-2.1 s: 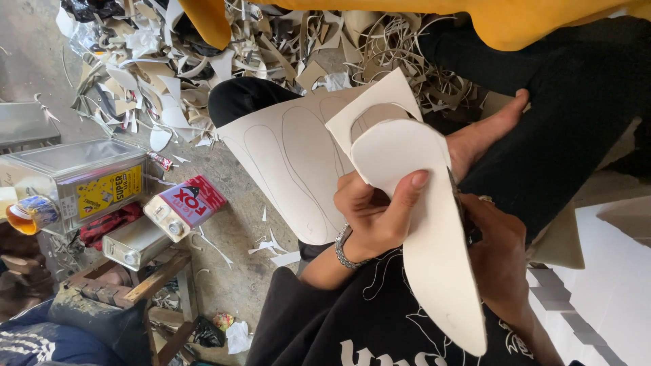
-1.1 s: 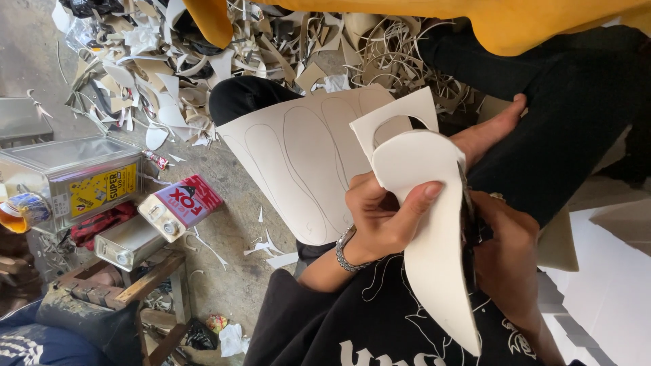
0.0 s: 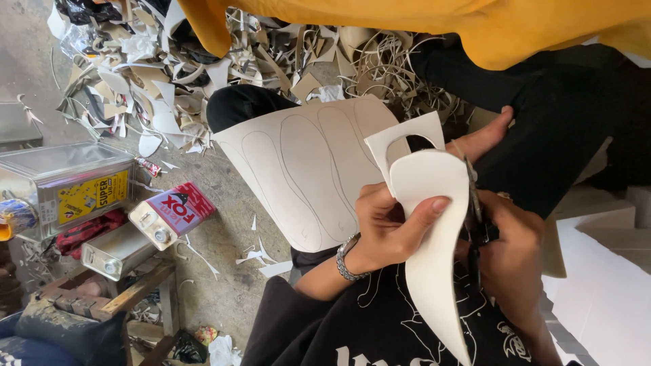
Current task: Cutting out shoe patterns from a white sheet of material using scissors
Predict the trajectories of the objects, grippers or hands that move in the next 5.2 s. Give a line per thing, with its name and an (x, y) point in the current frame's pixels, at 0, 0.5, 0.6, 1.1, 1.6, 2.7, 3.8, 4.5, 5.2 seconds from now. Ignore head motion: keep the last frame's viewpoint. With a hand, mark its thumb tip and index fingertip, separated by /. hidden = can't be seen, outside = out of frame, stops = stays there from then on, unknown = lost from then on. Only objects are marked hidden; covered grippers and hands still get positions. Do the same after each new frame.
large black-handled scissors: (475, 211) (474, 218) (468, 220) (422, 249) (456, 176) (518, 53) (491, 62) (491, 78) (574, 126)
white cut-out insole: (432, 234) (351, 245) (319, 268) (194, 365) (226, 187) outside outside hidden hidden
large white sheet with traced insole outlines: (303, 168) (303, 168) (303, 168) (303, 168) (303, 168) (303, 168) (318, 142) (337, 113) (358, 117)
left hand: (442, 207)/(437, 193) (422, 203)/(419, 201) (413, 210)/(410, 207) (342, 257)/(335, 269) (287, 165)/(289, 139) (380, 96)/(387, 93) (360, 202)/(374, 174) (413, 165)/(417, 136) (427, 156)/(453, 173)
right hand: (461, 232)/(465, 197) (454, 240)/(456, 208) (457, 235)/(452, 210) (387, 281)/(414, 236) (445, 204)/(448, 141) (485, 65)/(497, 27) (467, 72)/(485, 42) (473, 100)/(465, 106) (531, 149)/(536, 114)

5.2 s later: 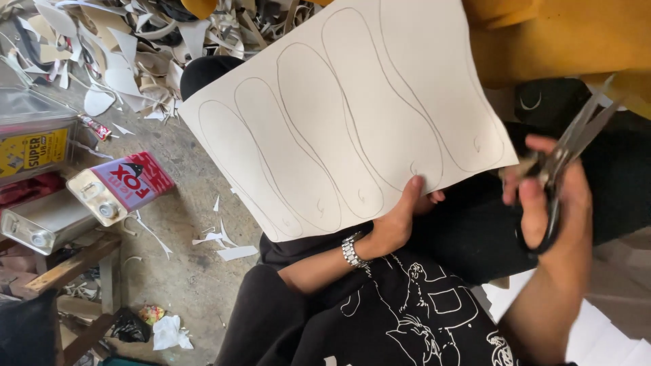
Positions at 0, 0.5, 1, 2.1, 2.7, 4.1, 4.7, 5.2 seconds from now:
large black-handled scissors: (554, 168) (454, 247) (452, 243) (461, 232) (471, 227) (473, 228) (479, 218) (473, 207)
large white sheet with traced insole outlines: (351, 122) (355, 130) (354, 134) (361, 138) (363, 143) (361, 145) (361, 149) (356, 152)
left hand: (419, 176)/(439, 194) (433, 196)/(432, 221) (433, 194)/(434, 220) (439, 219)/(440, 233) (451, 229)/(443, 217) (443, 239)/(445, 217) (439, 244)/(461, 238) (446, 246)/(454, 225)
right hand: (515, 183)/(521, 149) (426, 263)/(434, 240) (426, 256)/(433, 245) (431, 245)/(441, 235) (441, 238)/(456, 237) (451, 241)/(461, 236) (453, 233)/(469, 223) (455, 217)/(464, 205)

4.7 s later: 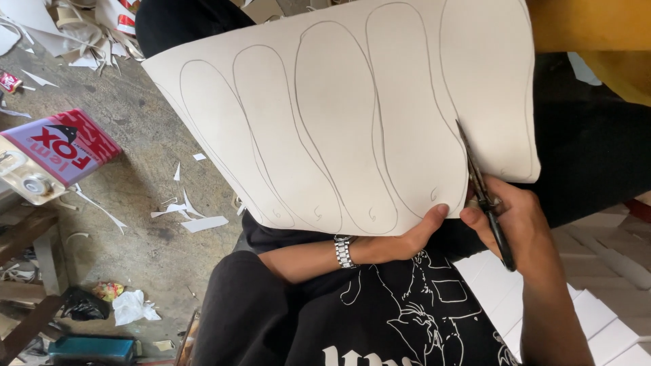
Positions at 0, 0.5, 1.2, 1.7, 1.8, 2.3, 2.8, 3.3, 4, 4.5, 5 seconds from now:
large black-handled scissors: (482, 195) (476, 183) (470, 178) (462, 166) (456, 162) (454, 160) (444, 146) (433, 134) (433, 124) (430, 114) (431, 95)
large white sheet with traced insole outlines: (354, 117) (348, 120) (353, 119) (355, 120) (352, 116) (364, 119) (411, 90) (381, 110) (390, 114) (393, 113) (385, 120)
left hand: (441, 224)/(458, 215) (446, 225)/(454, 201) (442, 235)/(448, 214) (441, 238)/(446, 233) (438, 220)/(434, 228) (443, 212)/(432, 242) (448, 131)/(442, 74) outside outside outside outside
right hand: (457, 211)/(468, 199) (460, 195)/(462, 179) (454, 196)/(449, 171) (449, 181)/(439, 159) (445, 171)/(433, 158) (440, 153)/(428, 163) (423, 163)/(431, 153) (410, 154)/(427, 123) (414, 140)/(421, 111) (410, 129)/(420, 92) (406, 114)/(412, 89)

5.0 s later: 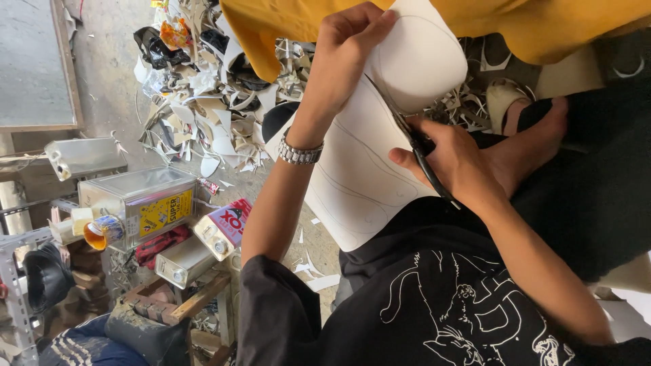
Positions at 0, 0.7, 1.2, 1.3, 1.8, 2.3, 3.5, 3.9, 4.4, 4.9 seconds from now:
large black-handled scissors: (412, 138) (391, 109) (386, 104) (393, 107) (404, 108) (419, 123) (561, 146) (599, 108) (466, 140) (455, 159)
large white sheet with traced insole outlines: (356, 163) (350, 159) (353, 167) (352, 165) (303, 163) stops
white piece with one traced insole outline: hidden hidden (386, 40) (388, 35) (410, 40) (432, 43) (525, 113) (440, 145) (394, 130) (360, 128)
left hand: (388, 19)/(397, 34) (368, 13)/(371, 6) (369, 14)/(366, 13) (365, 12)/(362, 11) (384, 14)/(381, 13) (421, 20)/(419, 24) (466, 229)/(479, 219) (400, 128)/(400, 107) (408, 126)/(397, 137) (372, 134)/(368, 138)
right hand: (389, 156)/(401, 137) (368, 137)/(390, 114) (356, 125)/(391, 114) (361, 130)/(396, 118) (371, 133)/(406, 115) (394, 145)/(422, 112) (520, 151)/(522, 129) (547, 144)/(542, 94) (430, 165)/(448, 158) (427, 184)/(440, 146)

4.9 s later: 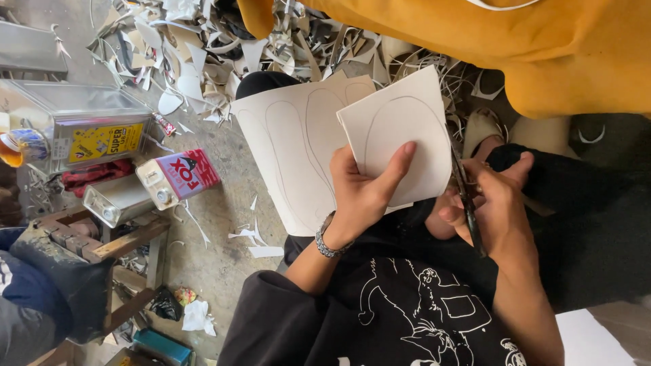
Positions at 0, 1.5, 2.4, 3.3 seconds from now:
large black-handled scissors: (464, 193) (470, 191) (474, 196) (478, 202)
white piece with one traced insole outline: (397, 140) (413, 159) (423, 167) (428, 181)
left hand: (409, 151)/(401, 152) (419, 171)/(412, 167) (426, 182)/(420, 175) (423, 196)/(417, 191)
right hand: (432, 210)/(450, 175) (434, 219)/(453, 181) (440, 222)/(461, 180) (441, 232)/(468, 188)

